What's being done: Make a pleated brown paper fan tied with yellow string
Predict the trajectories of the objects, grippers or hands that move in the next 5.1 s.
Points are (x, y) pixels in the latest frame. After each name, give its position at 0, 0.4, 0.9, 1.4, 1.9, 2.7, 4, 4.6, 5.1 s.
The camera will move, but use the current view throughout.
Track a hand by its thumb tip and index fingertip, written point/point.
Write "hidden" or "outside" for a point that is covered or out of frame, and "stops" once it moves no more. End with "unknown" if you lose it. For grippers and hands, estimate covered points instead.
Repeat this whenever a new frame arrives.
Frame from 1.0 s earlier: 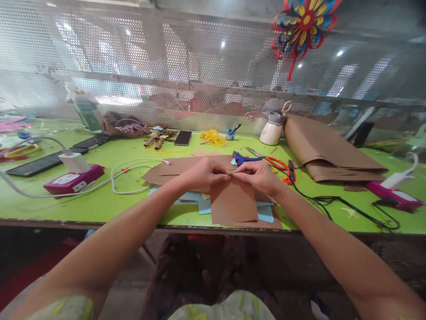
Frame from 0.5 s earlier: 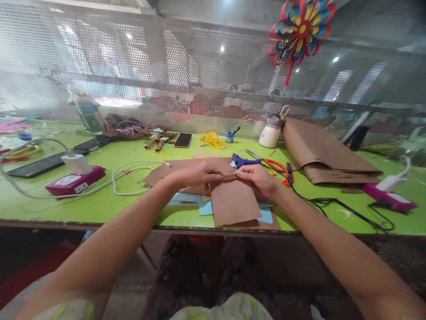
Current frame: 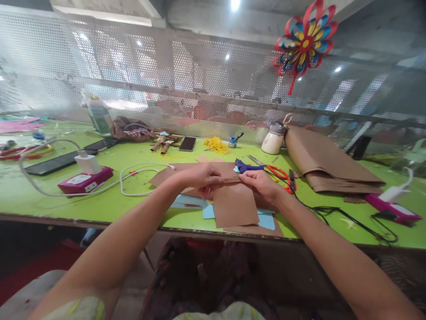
small pleated brown paper sheet: (234, 202) (232, 202) (228, 207) (228, 206) (228, 205) (229, 205) (228, 203) (231, 191) (233, 190)
left hand: (228, 181)/(217, 189) (228, 185)/(221, 192) (233, 187)/(232, 190) (230, 189)/(223, 194) (229, 189)/(223, 193) (228, 189)/(224, 192) (226, 186)/(222, 191) (221, 173)/(213, 181) (223, 172)/(216, 183)
right hand: (241, 177)/(245, 184) (238, 180)/(242, 187) (235, 188)/(232, 189) (234, 188)/(234, 190) (234, 188)/(232, 190) (235, 188)/(234, 190) (234, 186)/(232, 187) (235, 174)/(236, 177) (235, 173)/(233, 176)

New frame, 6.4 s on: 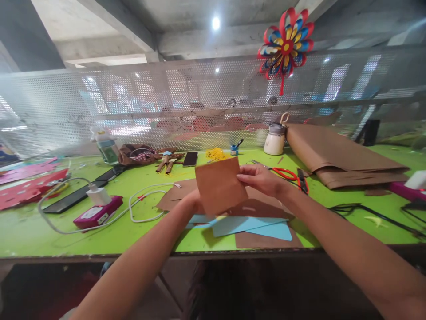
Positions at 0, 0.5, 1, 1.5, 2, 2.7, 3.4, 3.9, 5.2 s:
small pleated brown paper sheet: (220, 186) (230, 215) (231, 214) (232, 211) (231, 212) (234, 213) (232, 215) (233, 211) (238, 214)
left hand: (228, 185)/(235, 194) (231, 193)/(230, 197) (227, 198)/(226, 199) (220, 199)/(223, 199) (222, 202)/(222, 202) (219, 201)/(221, 202) (230, 194)/(224, 202) (231, 194)/(225, 202) (234, 197)/(229, 203)
right hand: (239, 180)/(233, 181) (232, 195)/(233, 199) (238, 198)/(237, 200) (241, 199)/(240, 201) (244, 200)/(243, 202) (243, 200)/(242, 201) (239, 191)/(235, 195) (238, 187)/(233, 181) (236, 190)/(237, 192)

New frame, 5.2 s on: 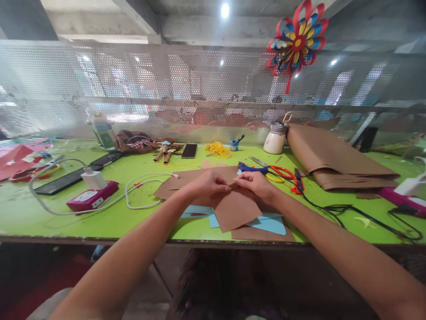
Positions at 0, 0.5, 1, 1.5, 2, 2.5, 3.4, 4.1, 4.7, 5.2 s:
small pleated brown paper sheet: (235, 206) (240, 201) (238, 200) (240, 197) (239, 193) (233, 188) (231, 207) (228, 207) stops
left hand: (232, 190)/(227, 195) (231, 187)/(229, 194) (228, 185)/(219, 193) (227, 183)/(225, 189) (228, 179)/(223, 188) (237, 194)/(242, 199) (228, 190)/(228, 191) (220, 194)/(220, 194) (224, 194)/(222, 194) (218, 193)/(221, 193)
right hand: (234, 183)/(235, 186) (237, 181)/(237, 183) (239, 177)/(240, 183) (242, 175)/(240, 180) (248, 166)/(243, 172) (245, 188)/(243, 189) (235, 191)/(233, 192) stops

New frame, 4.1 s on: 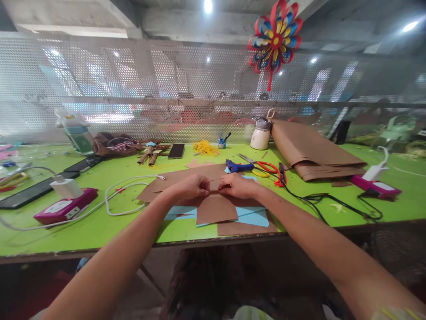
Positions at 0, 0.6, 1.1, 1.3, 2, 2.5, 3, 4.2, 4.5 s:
left hand: (207, 194)/(207, 194) (211, 193)/(210, 194) (205, 193)/(209, 193) (202, 193)/(208, 194) (199, 198)/(204, 197) (201, 196)/(203, 197) (201, 199)/(204, 198) (215, 189)/(214, 194) (215, 188)/(213, 191)
right hand: (221, 191)/(220, 193) (221, 191)/(220, 193) (223, 192)/(221, 193) (224, 191)/(220, 193) (227, 194)/(225, 195) (225, 195)/(225, 194) (222, 196)/(224, 198) (217, 185)/(220, 192) (218, 182)/(222, 189)

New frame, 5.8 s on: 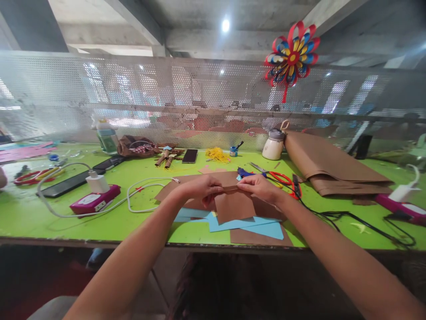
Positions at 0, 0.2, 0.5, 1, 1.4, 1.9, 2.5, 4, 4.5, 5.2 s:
left hand: (225, 191)/(218, 198) (224, 189)/(218, 197) (226, 187)/(225, 192) (234, 199)/(240, 200) (227, 179)/(230, 182) (225, 194)/(224, 196) (226, 199)/(226, 197) (221, 197)/(219, 202) (231, 193)/(225, 201) (232, 190)/(233, 192)
right hand: (239, 186)/(239, 193) (239, 186)/(241, 192) (242, 179)/(241, 188) (241, 193)/(235, 190) (235, 194)/(234, 198) (235, 195)/(233, 197) (234, 198)/(235, 199) (242, 199)/(240, 200) (240, 190)/(239, 196) (235, 186)/(236, 190)

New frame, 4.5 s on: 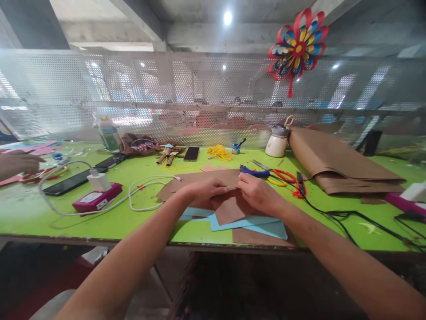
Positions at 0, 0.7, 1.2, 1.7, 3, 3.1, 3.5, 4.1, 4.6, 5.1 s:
small pleated brown paper sheet: (231, 205) (236, 201) (235, 194) (238, 195) (240, 198) (238, 198) (239, 200) (239, 195) (237, 190) (234, 185)
left hand: (233, 191)/(227, 200) (234, 189)/(235, 191) (232, 185)/(237, 185) (233, 187)/(239, 186) (237, 186)/(240, 186) (236, 186)/(239, 187) (236, 187)/(237, 189) (232, 186)/(228, 194) (228, 180)/(223, 189) (225, 173)/(219, 182)
right hand: (243, 188)/(241, 194) (238, 184)/(239, 188) (240, 183)/(238, 182) (241, 183)/(241, 182) (240, 182)/(240, 185) (239, 183)/(239, 186) (240, 182)/(240, 184) (244, 178)/(244, 183) (247, 176)/(247, 180) (249, 175)/(249, 180)

